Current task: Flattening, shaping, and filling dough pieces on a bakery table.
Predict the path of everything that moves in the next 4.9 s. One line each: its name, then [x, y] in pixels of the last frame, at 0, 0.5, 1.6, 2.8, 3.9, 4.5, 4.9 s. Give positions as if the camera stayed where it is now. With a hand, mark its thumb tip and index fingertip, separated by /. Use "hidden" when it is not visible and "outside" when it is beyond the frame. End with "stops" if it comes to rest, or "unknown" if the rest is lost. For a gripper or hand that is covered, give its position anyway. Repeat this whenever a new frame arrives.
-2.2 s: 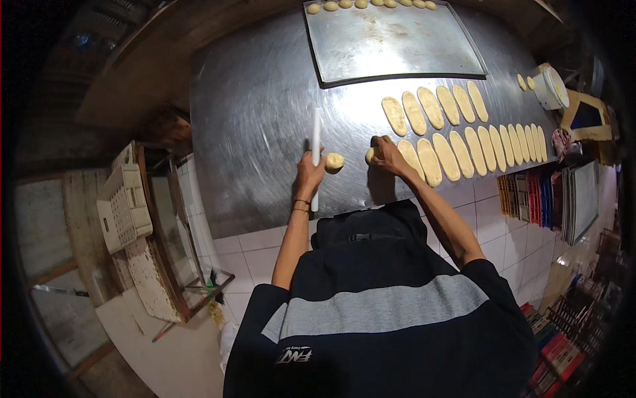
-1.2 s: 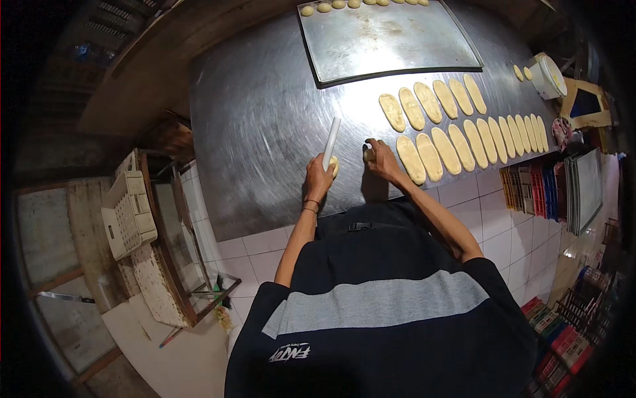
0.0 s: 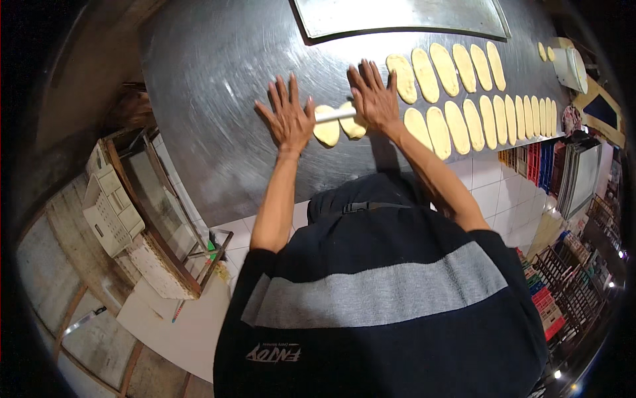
white rolling pin: [333, 115] [336, 113] [336, 130] [312, 46] stops
pale yellow dough piece: [352, 120] [352, 120] [352, 120] [373, 106] [515, 59] [503, 73] [510, 72]
left hand: [310, 100]/[289, 78] [309, 100]/[290, 78] [310, 113]/[288, 93] [318, 140]/[303, 120] [492, 73]/[494, 67] [492, 62]/[496, 53] [462, 80]/[458, 72]
right hand: [354, 90]/[353, 66] [360, 96]/[358, 71] [360, 103]/[368, 79] [392, 126]/[390, 117] [519, 75]/[515, 67] [511, 95]/[508, 87] [499, 113]/[494, 103]

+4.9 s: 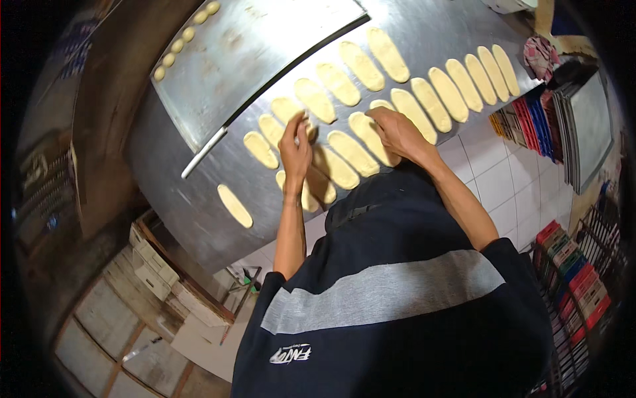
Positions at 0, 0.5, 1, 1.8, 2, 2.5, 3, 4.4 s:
pale yellow dough piece: [235, 206] [235, 206] [212, 198] [430, 26] [404, 28] [406, 39] stops
left hand: [303, 123]/[304, 113] [256, 238]/[255, 230] [255, 238]/[253, 231] [350, 56]/[353, 50] [366, 35]/[369, 31] [391, 38]/[398, 26] [318, 146]/[316, 135] [216, 167]/[202, 156]
right hand: [381, 122]/[371, 113] [266, 224]/[254, 219] [221, 199]/[218, 195] [441, 38]/[427, 18] [422, 44]/[409, 35] [428, 67]/[418, 55] [383, 131]/[372, 124] [165, 51]/[168, 44]

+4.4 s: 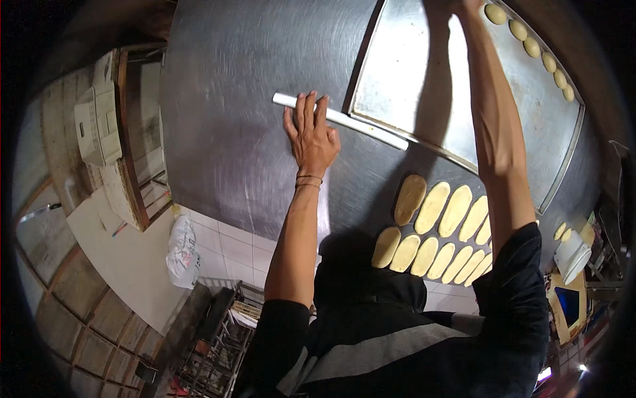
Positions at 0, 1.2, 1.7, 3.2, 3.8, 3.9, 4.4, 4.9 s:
white rolling pin: [340, 118] [293, 162] [330, 189] [323, 195] [323, 196] [321, 204] [329, 198] [317, 201]
pale yellow dough piece: outside outside [326, 193] [307, 194] stops
pale yellow dough piece: hidden [343, 223] [337, 219] [338, 206] stops
left hand: [327, 129]/[325, 98] [288, 185]/[290, 173] [323, 206]/[321, 196] [300, 166]/[288, 139] [302, 162]/[288, 133] [301, 177]/[290, 150] [303, 188]/[290, 163] [304, 168]/[296, 141]
right hand: outside [344, 223]/[345, 203] [337, 220]/[346, 199] [361, 187]/[379, 170] [361, 188]/[376, 169] [354, 200]/[367, 181] [355, 206]/[371, 191] [362, 188]/[375, 172]

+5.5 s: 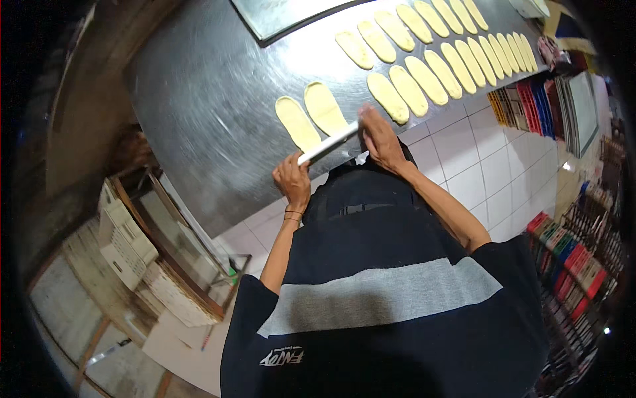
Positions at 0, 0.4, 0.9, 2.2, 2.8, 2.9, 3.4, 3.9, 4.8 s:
white rolling pin: [330, 141] [281, 62] [292, 59] stops
pale yellow dough piece: [297, 123] [297, 123] [294, 125] [380, 59] [380, 59] [380, 59] [347, 86] [372, 46] [532, 13]
pale yellow dough piece: [325, 108] [322, 107] [403, 40] [482, 3] [483, 10] stops
left hand: [305, 161]/[293, 150] [269, 101]/[259, 88] [313, 152]/[305, 136] outside outside outside [351, 112]/[345, 110] [349, 59]/[343, 60] [507, 19]/[503, 17]
right hand: [365, 136]/[362, 113] [341, 130]/[335, 121] [407, 53]/[408, 44] [493, 12]/[487, 8] [498, 38]/[490, 32] [499, 42]/[490, 36] [462, 54]/[448, 47] [459, 79]/[445, 72] [526, 19]/[520, 13]

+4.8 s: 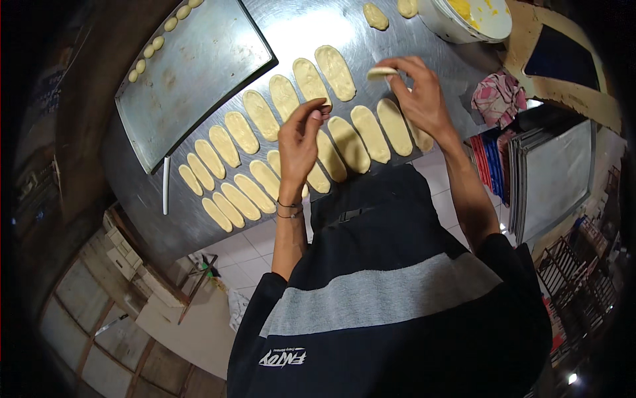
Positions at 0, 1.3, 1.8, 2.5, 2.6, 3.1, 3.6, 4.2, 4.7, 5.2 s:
white rolling pin: [166, 185] [166, 185] [166, 185] [166, 185] [169, 183] [174, 181] [176, 181] [175, 182] [175, 212] [189, 206]
pale yellow dough piece: [383, 73] [365, 62] stops
pale yellow dough piece: [133, 76] [133, 76] [133, 76] hidden hidden hidden hidden [149, 185] [191, 207] [197, 213]
pale yellow dough piece: [140, 66] [140, 66] [140, 66] hidden hidden hidden hidden [155, 222] [202, 209] [202, 211]
left hand: [319, 111]/[325, 102] [357, 60]/[358, 44] [278, 131]/[269, 116] [170, 194]/[162, 191] [171, 186]/[162, 183] [178, 183]/[168, 181] [179, 183]/[168, 180] [178, 187]/[169, 182] [181, 215]/[181, 212] [197, 212]/[192, 206]
right hand: [392, 78]/[381, 69] [379, 90]/[371, 87] [359, 134]/[350, 125] [204, 198]/[194, 195] [190, 190]/[181, 189] [149, 76]/[141, 67] unknown

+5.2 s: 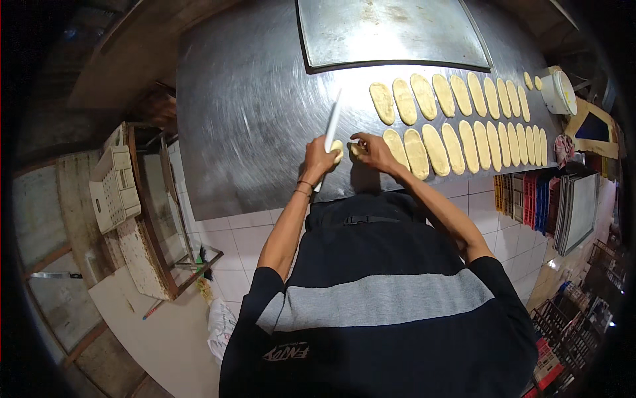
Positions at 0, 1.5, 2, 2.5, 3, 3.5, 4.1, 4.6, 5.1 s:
white rolling pin: [329, 137] [324, 132] [318, 117] [321, 125] [318, 137] [335, 173] [318, 97] [333, 98] [333, 98]
pale yellow dough piece: [337, 151] [313, 141] stops
pale yellow dough piece: [356, 149] [341, 131] [341, 131] [341, 131] [341, 131] [341, 131] [335, 131] [336, 130] [365, 100]
left hand: [339, 149]/[332, 140] [299, 124]/[283, 106] [292, 104]/[273, 90] [296, 127]/[277, 112] [291, 116]/[283, 109] [322, 181]/[304, 164] [296, 125]/[289, 118] [307, 159]/[303, 145] [320, 170]/[320, 158]
right hand: [357, 154]/[353, 134] [344, 114]/[346, 91] [338, 99]/[337, 77] [344, 120]/[349, 97] [338, 101]/[337, 87] [359, 181]/[360, 159] [353, 160]/[345, 148] [343, 156]/[342, 151] [372, 123]/[373, 120]

